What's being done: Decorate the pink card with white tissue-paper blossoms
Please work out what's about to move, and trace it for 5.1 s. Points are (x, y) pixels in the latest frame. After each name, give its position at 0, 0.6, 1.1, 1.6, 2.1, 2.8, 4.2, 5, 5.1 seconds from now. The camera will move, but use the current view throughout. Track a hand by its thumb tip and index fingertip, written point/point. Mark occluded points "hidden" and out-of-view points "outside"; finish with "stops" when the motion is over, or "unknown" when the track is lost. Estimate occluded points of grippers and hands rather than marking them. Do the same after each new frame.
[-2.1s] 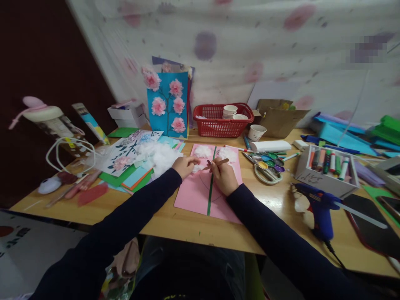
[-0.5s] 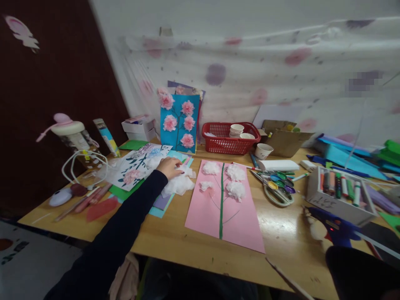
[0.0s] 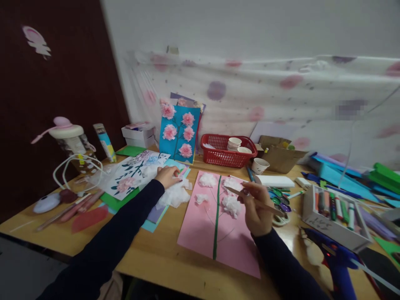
wooden stick tool: (253, 201) (242, 204) (232, 196) (228, 198) (228, 199) (227, 201) stops
small white tissue piece: hidden (180, 174) (195, 180) (205, 196) (206, 198) (205, 200) (207, 205) stops
left hand: (180, 179)/(180, 175) (178, 173)/(180, 174) (195, 178)/(194, 177) (206, 202)/(205, 190) (206, 203)/(204, 196) (207, 206)/(205, 195) (210, 208)/(209, 194) (211, 208)/(211, 197) (211, 206)/(211, 197)
right hand: (245, 189)/(243, 182) (235, 199)/(232, 192) (232, 193)/(229, 195) (229, 193)/(225, 195) (230, 193)/(227, 198) (227, 195)/(223, 200) stops

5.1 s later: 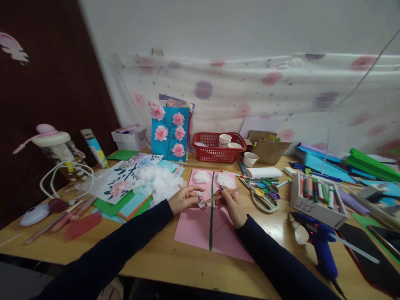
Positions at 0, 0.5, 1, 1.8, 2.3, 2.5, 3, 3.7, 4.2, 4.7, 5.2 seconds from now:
wooden stick tool: (220, 196) (226, 191) (218, 195) (217, 196) (215, 195) (215, 196) (212, 196) (221, 194) stops
small white tissue piece: (202, 203) (198, 194) (200, 195) (200, 196) (197, 196) (198, 198) (197, 198) hidden hidden hidden hidden
left hand: (204, 201)/(204, 192) (197, 195)/(193, 181) (197, 196)/(198, 182) (198, 194)/(200, 180) (194, 191)/(199, 177) (195, 205)/(195, 181) (195, 216)/(198, 182) (195, 216)/(197, 183) (149, 163)/(154, 156) (142, 169)/(141, 169) (139, 182)/(134, 182)
right hand: (221, 188)/(216, 197) (227, 183)/(221, 191) (215, 190)/(212, 198) (214, 191)/(211, 198) (212, 192)/(209, 198) (212, 192)/(209, 198) (209, 192)/(208, 198) (220, 188)/(214, 197) stops

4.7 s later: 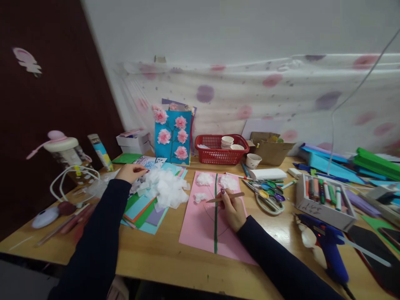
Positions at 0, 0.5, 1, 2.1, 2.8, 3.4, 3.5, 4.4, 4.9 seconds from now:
small white tissue piece: hidden hidden (148, 177) (202, 198) (202, 201) (203, 200) (203, 201) (204, 205) (200, 196)
left hand: (147, 172)/(145, 172) (143, 185)/(139, 185) (147, 181)/(149, 174) (203, 204)/(203, 191) (203, 201)/(204, 192) (202, 197)/(203, 190) (203, 199)/(202, 190) (205, 204)/(205, 190) (199, 197)/(194, 183)

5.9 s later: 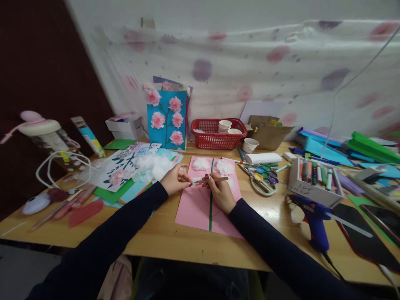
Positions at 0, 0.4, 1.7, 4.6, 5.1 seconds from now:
wooden stick tool: (211, 180) (213, 179) (206, 182) (242, 168) (240, 173)
left hand: (191, 185)/(189, 168) (192, 184)/(192, 168) (192, 199)/(196, 170) (195, 200)/(195, 172) (170, 166)/(167, 167)
right hand: (208, 176)/(204, 182) (210, 174)/(206, 181) (204, 178)/(203, 186) (250, 157)/(230, 170) (246, 159)/(235, 173)

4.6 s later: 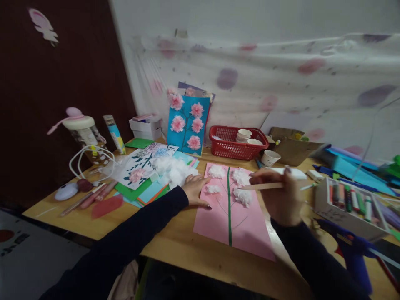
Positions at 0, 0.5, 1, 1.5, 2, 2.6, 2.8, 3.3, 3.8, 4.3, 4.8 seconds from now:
wooden stick tool: (270, 185) (264, 189) (259, 187) (244, 194) (243, 193) (254, 190) (254, 193) (246, 196) (245, 195) (248, 195) (237, 195)
small white tissue piece: hidden (192, 173) (217, 171) (223, 190) (222, 194) (224, 193) (225, 196) (226, 200) (226, 198) (216, 188) (218, 190)
left hand: (211, 210)/(212, 180) (187, 171)/(184, 171) (215, 172)/(209, 169) (224, 192)/(221, 180) (225, 194)/(223, 183) (226, 198)/(224, 184) (227, 199)/(225, 186) (229, 203)/(228, 190) (229, 202)/(227, 189) (217, 187)/(215, 174) (216, 191)/(219, 180)
right hand: (281, 175)/(255, 185) (273, 175)/(257, 187) (259, 177)/(248, 184) (248, 182)/(238, 193) (248, 182)/(238, 192) (258, 180)/(247, 190) (256, 180)/(247, 192) (250, 183)/(241, 195) (251, 182)/(240, 194) (249, 185)/(239, 194) (233, 188)/(229, 195)

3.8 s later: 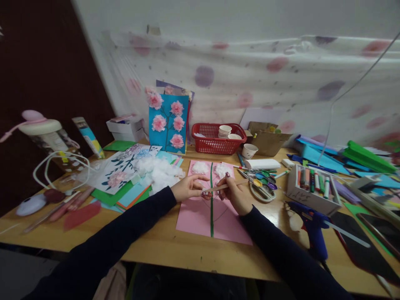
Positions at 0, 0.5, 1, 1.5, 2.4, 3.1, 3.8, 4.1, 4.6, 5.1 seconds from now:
wooden stick tool: (223, 187) (225, 186) (217, 187) (219, 185) (215, 187) (213, 187) (224, 188) (228, 187) (230, 188) (231, 187)
small white tissue piece: (206, 192) (198, 183) (200, 184) (200, 184) hidden hidden hidden hidden hidden hidden
left hand: (208, 195)/(208, 182) (198, 182)/(196, 170) (198, 186)/(200, 175) (197, 186)/(203, 174) (196, 184)/(206, 173) (196, 185)/(206, 174) (187, 175)/(196, 171) (178, 162)/(182, 160) (215, 204)/(212, 207) (212, 201)/(208, 209)
right hand: (227, 174)/(219, 186) (225, 177)/(218, 186) (212, 181)/(210, 188) (215, 179)/(211, 187) (211, 181)/(209, 189) (208, 182)/(209, 191) (224, 176)/(217, 191) (228, 174)/(223, 194) (231, 173)/(224, 190) (234, 173)/(224, 190)

